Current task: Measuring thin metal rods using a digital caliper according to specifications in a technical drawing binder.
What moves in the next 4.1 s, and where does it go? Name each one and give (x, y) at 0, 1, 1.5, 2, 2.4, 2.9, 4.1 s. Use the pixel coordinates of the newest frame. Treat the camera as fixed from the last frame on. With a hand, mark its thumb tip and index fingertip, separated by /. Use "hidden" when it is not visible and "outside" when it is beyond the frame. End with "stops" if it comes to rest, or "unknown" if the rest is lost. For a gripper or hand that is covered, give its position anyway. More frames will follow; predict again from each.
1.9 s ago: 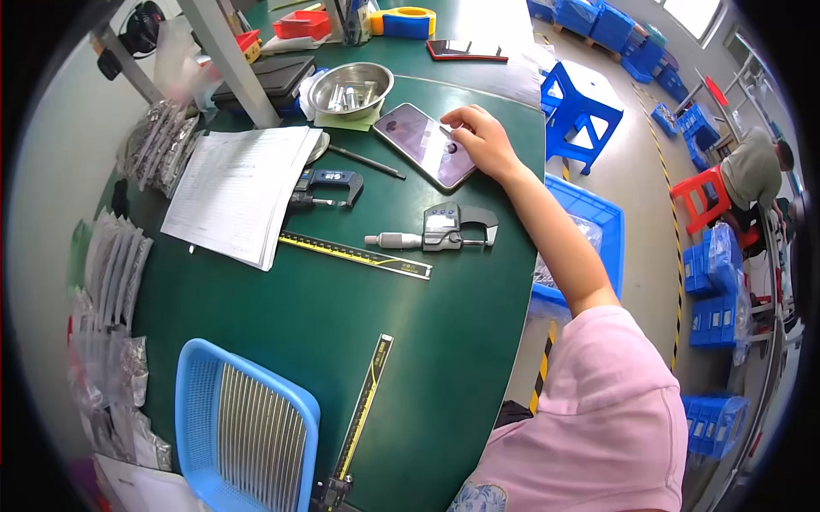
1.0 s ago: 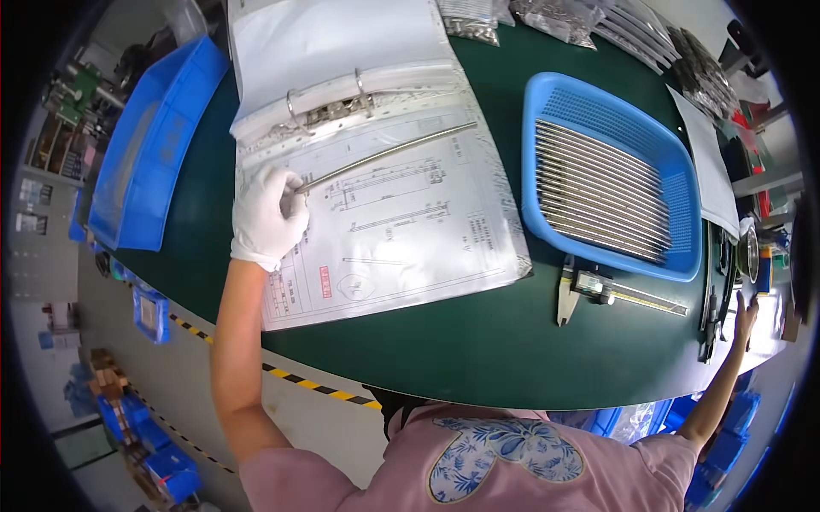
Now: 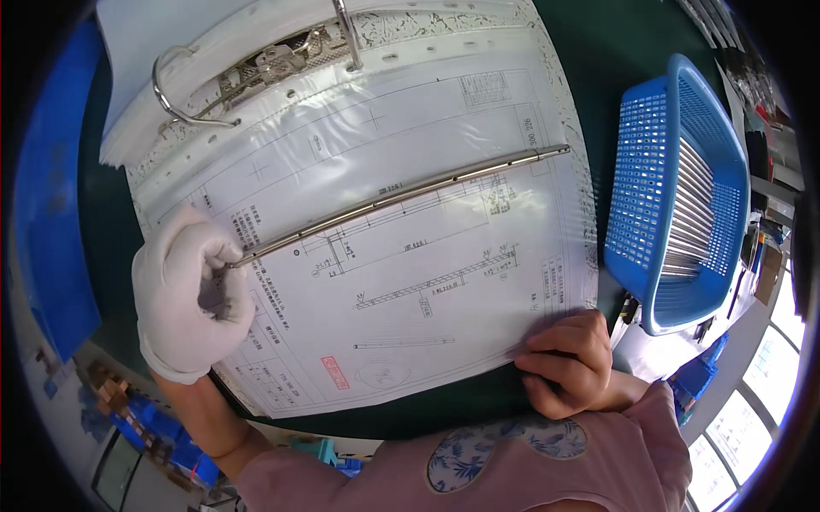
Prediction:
thin metal rod: (400, 197) (391, 216) (405, 211) (405, 212) (405, 212) (403, 217) (403, 208)
left hand: (226, 264)/(224, 259) (238, 284)/(234, 275) (232, 286)/(223, 276) (228, 286)/(223, 272) (233, 286)/(227, 269) (232, 289)/(226, 276) (254, 277)/(262, 264)

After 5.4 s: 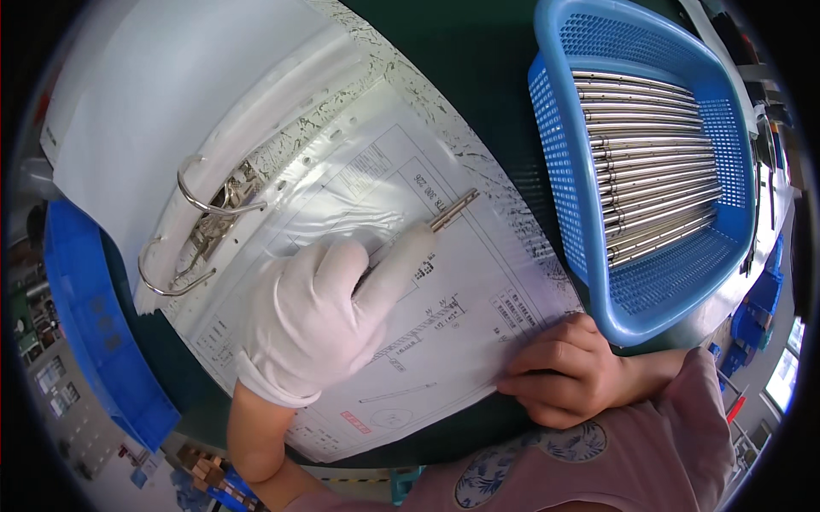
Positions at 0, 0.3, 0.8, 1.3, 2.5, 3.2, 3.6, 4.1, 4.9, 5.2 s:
thin metal rod: (374, 262) (357, 276) (359, 275) (350, 281) (348, 282) (351, 280) (348, 280) (351, 285) (348, 289) (340, 303)
left hand: (366, 285)/(411, 239) (344, 298)/(389, 251) (343, 310)/(391, 247) (343, 312)/(389, 255) (340, 307)/(385, 257) (343, 298)/(385, 250) (340, 297)/(381, 250) (342, 303)/(378, 263) (340, 303)/(372, 272) (335, 319)/(367, 290)

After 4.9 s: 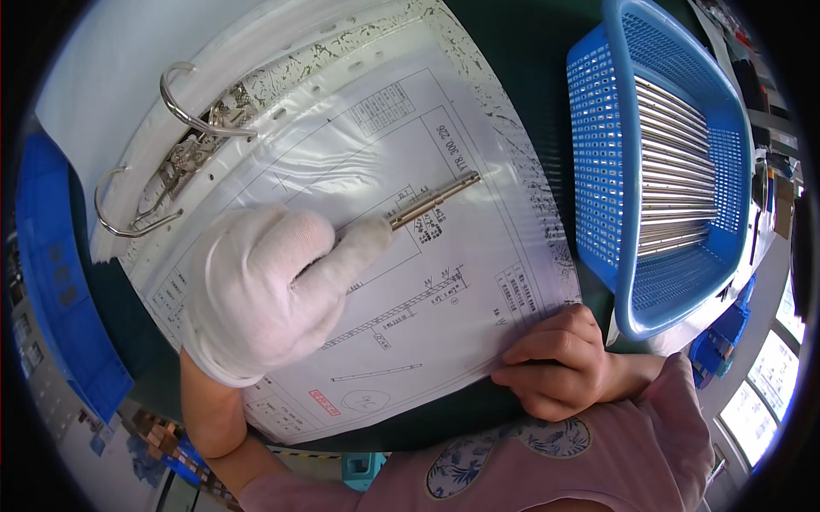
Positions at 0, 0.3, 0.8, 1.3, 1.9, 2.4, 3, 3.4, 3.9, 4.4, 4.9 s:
thin metal rod: (336, 248) (324, 263) (347, 324) (357, 322) (358, 315) (368, 335) (413, 380) (411, 371) (418, 376) (418, 376) (407, 375)
left hand: (324, 264)/(368, 231) (316, 282)/(360, 251) (329, 335)/(363, 291) (343, 330)/(399, 285) (358, 321)/(417, 275) (377, 337)/(424, 304) (417, 379)/(457, 356) (419, 375)/(462, 349) (423, 382)/(471, 355) (422, 383)/(469, 355) (422, 376)/(465, 350)

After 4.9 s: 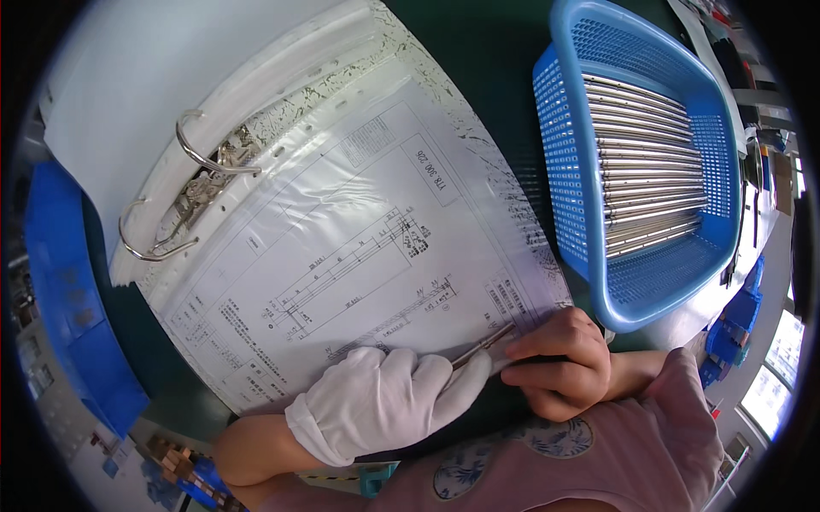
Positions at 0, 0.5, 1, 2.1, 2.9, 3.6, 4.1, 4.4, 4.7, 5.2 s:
thin metal rod: (416, 383) (413, 373) (464, 423) (483, 392) (422, 421) (484, 420) (486, 421) stops
digital caliper: hidden (647, 284) (647, 284) (647, 284) (633, 305) (630, 355) stops
left hand: (430, 384)/(469, 357) (356, 397)/(357, 386) (395, 438)/(402, 438) (602, 359)/(615, 335) (550, 352)/(585, 326) (555, 369)/(571, 323) (552, 378)/(568, 336) (559, 381)/(567, 336) (560, 381)/(568, 337) (550, 378)/(563, 339)
right hand: (531, 376)/(514, 369) (512, 344)/(502, 329) (548, 387)/(557, 378) (631, 329)/(623, 321) (620, 323)/(636, 279) (633, 359)/(661, 323) (635, 362)/(654, 320) unknown

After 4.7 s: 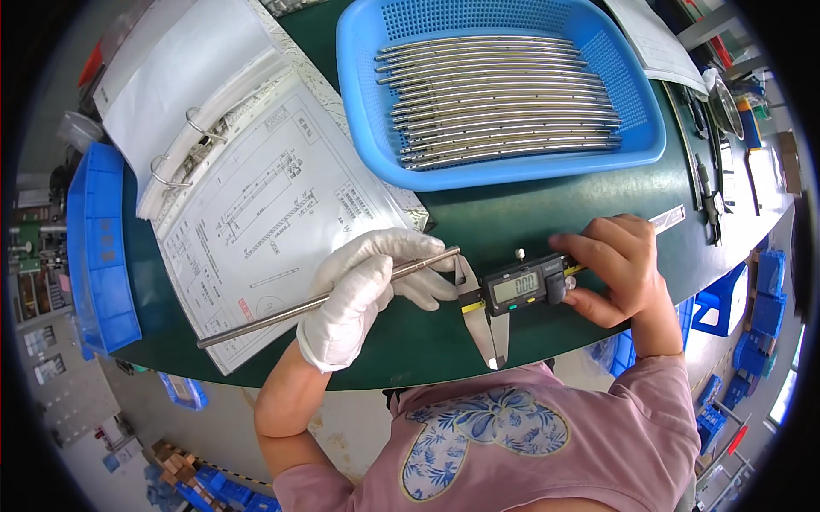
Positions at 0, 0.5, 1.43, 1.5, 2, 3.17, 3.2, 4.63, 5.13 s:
thin metal rod: (327, 300) (328, 296) (325, 296) (323, 298) (323, 299) (332, 298) (332, 299) (341, 306) (342, 308)
digital caliper: (538, 282) (532, 280) (548, 274) (546, 275) (536, 279) (594, 222) (595, 219) hidden (562, 223)
left hand: (383, 256)/(434, 247) (378, 256)/(428, 249) (395, 249)/(443, 247) (388, 250)/(438, 244) (388, 252)/(433, 245) (410, 259)/(458, 259) (413, 263)/(460, 260) (418, 281)/(458, 286) unknown
right hand: (561, 294)/(565, 241) (559, 291)/(561, 244) (561, 294)/(578, 242) (557, 293)/(573, 242) (558, 294)/(564, 243) (584, 257)/(606, 210) (588, 252)/(610, 203) unknown

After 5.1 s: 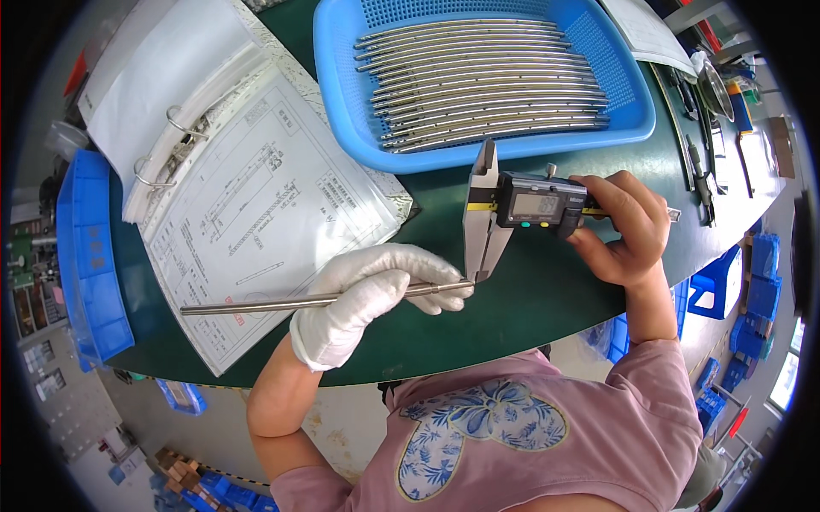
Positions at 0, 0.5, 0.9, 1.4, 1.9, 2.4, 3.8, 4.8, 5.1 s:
digital caliper: (552, 205) (542, 214) (534, 215) (567, 205) (544, 210) (542, 206) (549, 217) (535, 221) (533, 218)
right hand: (563, 230)/(581, 176) (560, 235)/(589, 195) (555, 235)/(584, 195) (570, 229)/(590, 183) (559, 231)/(591, 193) (562, 231)/(576, 183) (568, 231)/(589, 185) (562, 236)/(593, 203) (558, 234)/(586, 196)

